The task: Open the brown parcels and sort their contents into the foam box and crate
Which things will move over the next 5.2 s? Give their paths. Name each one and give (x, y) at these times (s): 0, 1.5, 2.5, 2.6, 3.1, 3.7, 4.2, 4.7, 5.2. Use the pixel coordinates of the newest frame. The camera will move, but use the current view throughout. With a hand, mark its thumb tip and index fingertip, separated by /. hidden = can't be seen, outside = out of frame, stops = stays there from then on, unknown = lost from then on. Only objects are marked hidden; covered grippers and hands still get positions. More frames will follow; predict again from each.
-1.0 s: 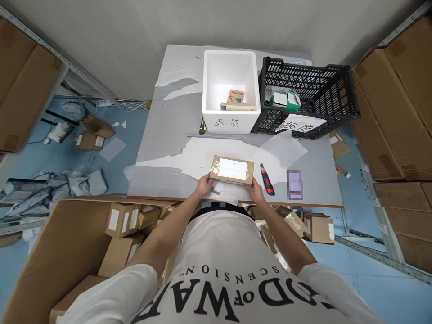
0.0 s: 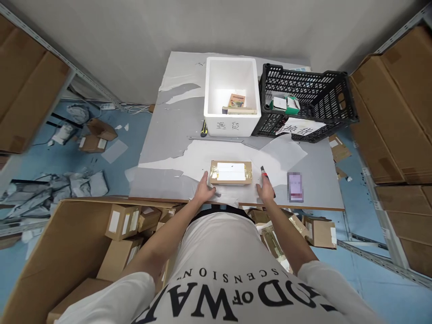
red and black box cutter: (267, 182) (265, 194) (256, 185) (259, 177) (248, 150) (257, 177) (250, 192) (257, 181) (248, 159)
right hand: (256, 185)/(259, 175) (265, 197)/(262, 187) (256, 184)/(255, 180) (258, 176)/(258, 173) (244, 150)/(246, 150) (255, 178)/(255, 175) (248, 190)/(250, 188) (255, 178)/(256, 178) (245, 159)/(247, 158)

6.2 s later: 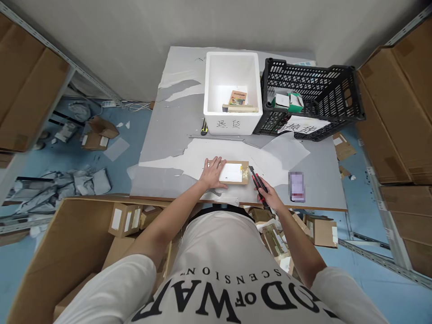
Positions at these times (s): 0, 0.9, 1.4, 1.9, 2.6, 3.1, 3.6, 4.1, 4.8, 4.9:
small brown cardboard parcel: (229, 172) (229, 173) (229, 162) (229, 167) stops
red and black box cutter: (259, 186) (261, 188) (282, 199) (270, 175) (262, 177) stops
left hand: (227, 189)/(226, 161) (227, 185)/(225, 162) (228, 174)/(223, 153) (220, 181)/(225, 158) (223, 189)/(228, 175) (224, 191)/(228, 174) (225, 193)/(228, 174) (228, 195)/(228, 174) stops
right hand: (258, 188)/(259, 176) (262, 192)/(260, 180) (280, 204)/(283, 194) (267, 182)/(274, 172) (261, 188)/(263, 176) (256, 170)/(262, 158) (232, 172)/(233, 156) (229, 168)/(230, 154) (233, 152)/(236, 152) (233, 150)/(237, 149)

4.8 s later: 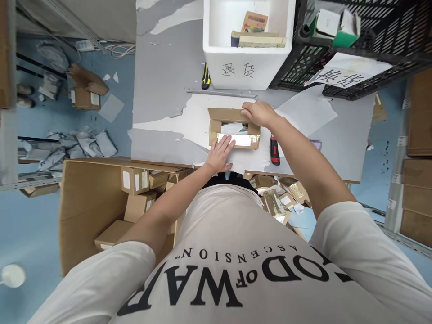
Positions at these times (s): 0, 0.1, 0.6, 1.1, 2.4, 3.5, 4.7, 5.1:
left hand: (231, 165)/(234, 141) (230, 165)/(234, 141) (229, 160)/(234, 141) (214, 147)/(216, 119) (225, 143)/(224, 146) (222, 153)/(208, 124) unknown
right hand: (242, 111)/(245, 112) (242, 109)/(247, 108) (247, 110)/(246, 100) (241, 145)/(239, 134) (241, 143)/(242, 146) (246, 155)/(264, 134) (236, 133)/(232, 135) (236, 129)/(237, 133)

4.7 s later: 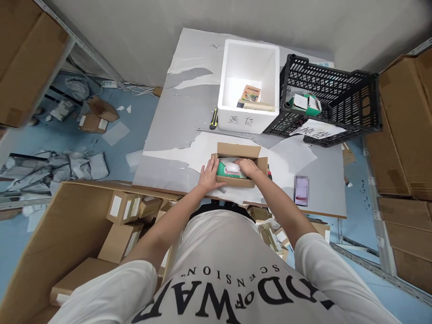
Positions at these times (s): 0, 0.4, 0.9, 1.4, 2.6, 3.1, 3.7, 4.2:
small brown cardboard parcel: hidden (236, 168) (236, 168) (236, 168) (236, 167) (240, 170) (242, 172) (243, 173)
clear plastic packing cushion: (234, 167) (239, 167) (202, 148) hidden (194, 161) stops
right hand: (239, 167)/(235, 168) (241, 165)/(241, 168) (239, 168)/(239, 161) (231, 172)/(224, 167) (229, 175)/(228, 168) (232, 177)/(231, 171) (232, 175)/(232, 173) (239, 176)/(235, 170)

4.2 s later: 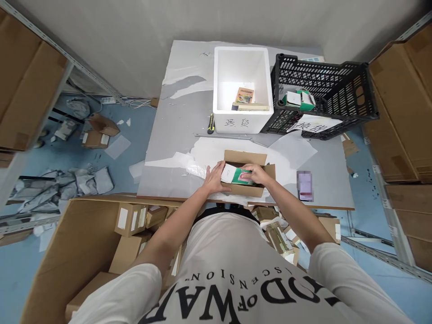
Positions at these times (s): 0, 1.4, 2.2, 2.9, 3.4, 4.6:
small brown cardboard parcel: (244, 174) (238, 144) stops
green and white product box: (240, 176) (261, 177) (246, 178) (244, 174) (247, 178) (248, 178)
left hand: (230, 190)/(226, 161) (227, 160)/(230, 152) (247, 188)/(243, 168) (245, 186)/(239, 168) (247, 185)/(243, 169) (246, 183)/(244, 171)
right hand: (240, 177)/(236, 172) (263, 184)/(267, 170) (248, 187)/(247, 175) (259, 180)/(247, 177) (256, 183)/(249, 184) (246, 183)/(246, 171)

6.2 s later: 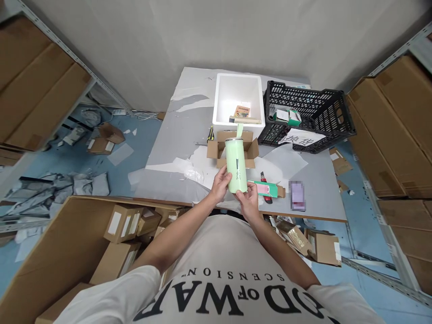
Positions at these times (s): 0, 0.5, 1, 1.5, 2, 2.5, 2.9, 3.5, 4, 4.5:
light green bottle with strap: (236, 166) (238, 171) (247, 184) (249, 175) (252, 180) (250, 176) (250, 176) (252, 174) (264, 170) (271, 164)
left hand: (231, 173)/(233, 164) (232, 177)/(236, 170) (234, 185)/(250, 188) (242, 200)/(232, 187) (233, 195)/(241, 190) (249, 207)/(236, 183) (251, 200)/(238, 188) (238, 188)/(251, 188) unknown
right hand: (237, 191)/(245, 185) (253, 184)/(248, 176) (266, 162)/(259, 158) (272, 156)/(266, 151) (276, 163)/(266, 153) (262, 157)/(260, 152) (261, 157)/(260, 153) (270, 155)/(260, 145) (279, 157)/(275, 147) (289, 163)/(293, 146)

